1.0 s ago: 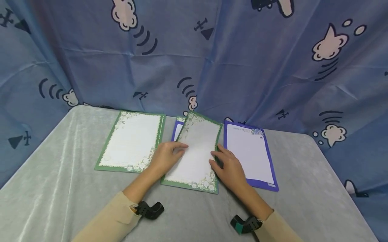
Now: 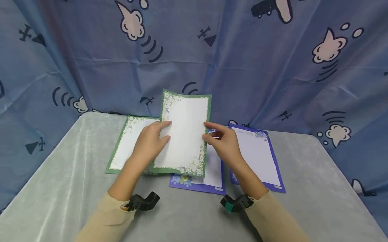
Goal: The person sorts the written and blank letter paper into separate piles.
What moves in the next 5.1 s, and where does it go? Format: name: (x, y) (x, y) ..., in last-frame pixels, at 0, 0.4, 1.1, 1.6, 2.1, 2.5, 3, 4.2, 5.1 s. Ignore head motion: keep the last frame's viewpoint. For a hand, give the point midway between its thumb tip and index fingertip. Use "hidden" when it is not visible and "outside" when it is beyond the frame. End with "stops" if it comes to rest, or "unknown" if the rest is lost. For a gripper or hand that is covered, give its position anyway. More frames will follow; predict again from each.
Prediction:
green floral-bordered letter paper: (184, 134) (151, 137) (141, 149) stops
purple floral-bordered letter paper: (209, 165) (209, 165) (209, 165) (209, 165) (199, 159) (203, 157) (206, 154) (249, 138) (279, 138)
left hand: (177, 131) (145, 131) (132, 141) (167, 131) (191, 147) (194, 150) (194, 149) (222, 129) (254, 131)
right hand: (210, 129) (179, 130) (169, 145) (204, 147) (228, 151) (226, 152) (227, 151) (267, 130) (303, 129)

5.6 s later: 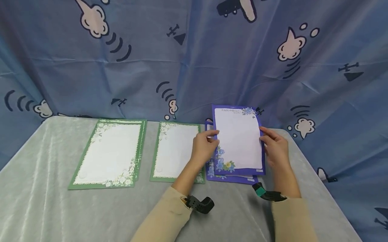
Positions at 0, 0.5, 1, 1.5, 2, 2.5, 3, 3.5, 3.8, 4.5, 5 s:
purple floral-bordered letter paper: (238, 139) (232, 145) (230, 147) stops
left hand: (225, 136) (221, 143) (220, 147) stops
right hand: (267, 131) (258, 139) (253, 144) (251, 143) stops

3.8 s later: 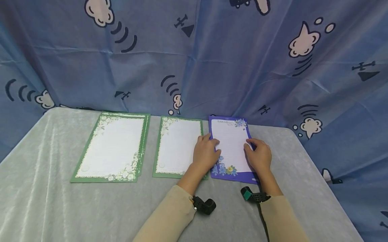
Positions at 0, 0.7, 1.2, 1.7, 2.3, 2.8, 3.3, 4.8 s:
left hand: (225, 145) (225, 145) (225, 145) (225, 145) (227, 146) (228, 150) (228, 158) (135, 126)

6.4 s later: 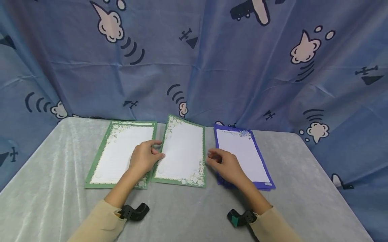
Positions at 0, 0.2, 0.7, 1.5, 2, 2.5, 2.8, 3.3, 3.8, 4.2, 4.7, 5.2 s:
green floral-bordered letter paper: (182, 151) (186, 150) (190, 147) (190, 150) (156, 127) (132, 128) (132, 132) (134, 141) (130, 150) (129, 156) (131, 158) (133, 156)
left hand: (170, 148) (174, 148) (178, 142) (182, 143) (150, 120) (130, 116) (131, 121) (133, 133) (130, 140) (131, 146) (134, 148) (135, 148)
right hand: (214, 155) (213, 154) (214, 154) (210, 148) (193, 125) (172, 127) (171, 131) (168, 137) (163, 145) (161, 151) stops

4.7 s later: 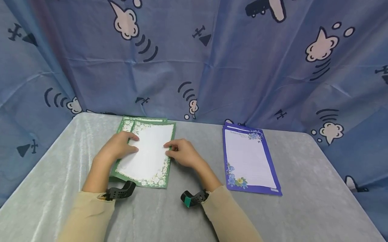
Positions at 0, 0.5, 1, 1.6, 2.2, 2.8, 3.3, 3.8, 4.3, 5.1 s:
left hand: (145, 144) (147, 144) (149, 143) (150, 143) (149, 143) (148, 142) (149, 142) (149, 141) (152, 140) (152, 139)

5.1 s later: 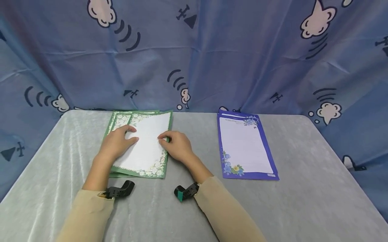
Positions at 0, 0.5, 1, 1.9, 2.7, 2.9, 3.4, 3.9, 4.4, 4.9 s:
green floral-bordered letter paper: (143, 145) (143, 144) (144, 144) (143, 144) (143, 143) (142, 142) (143, 137) (146, 132) (148, 135) (151, 139)
left hand: (144, 134) (144, 133) (144, 133) (144, 133) (143, 133) (141, 133) (139, 131) (139, 127) (142, 127) (147, 130)
right hand: (165, 139) (166, 139) (166, 138) (166, 138) (166, 138) (167, 137) (170, 133) (172, 126) (170, 129) (167, 132)

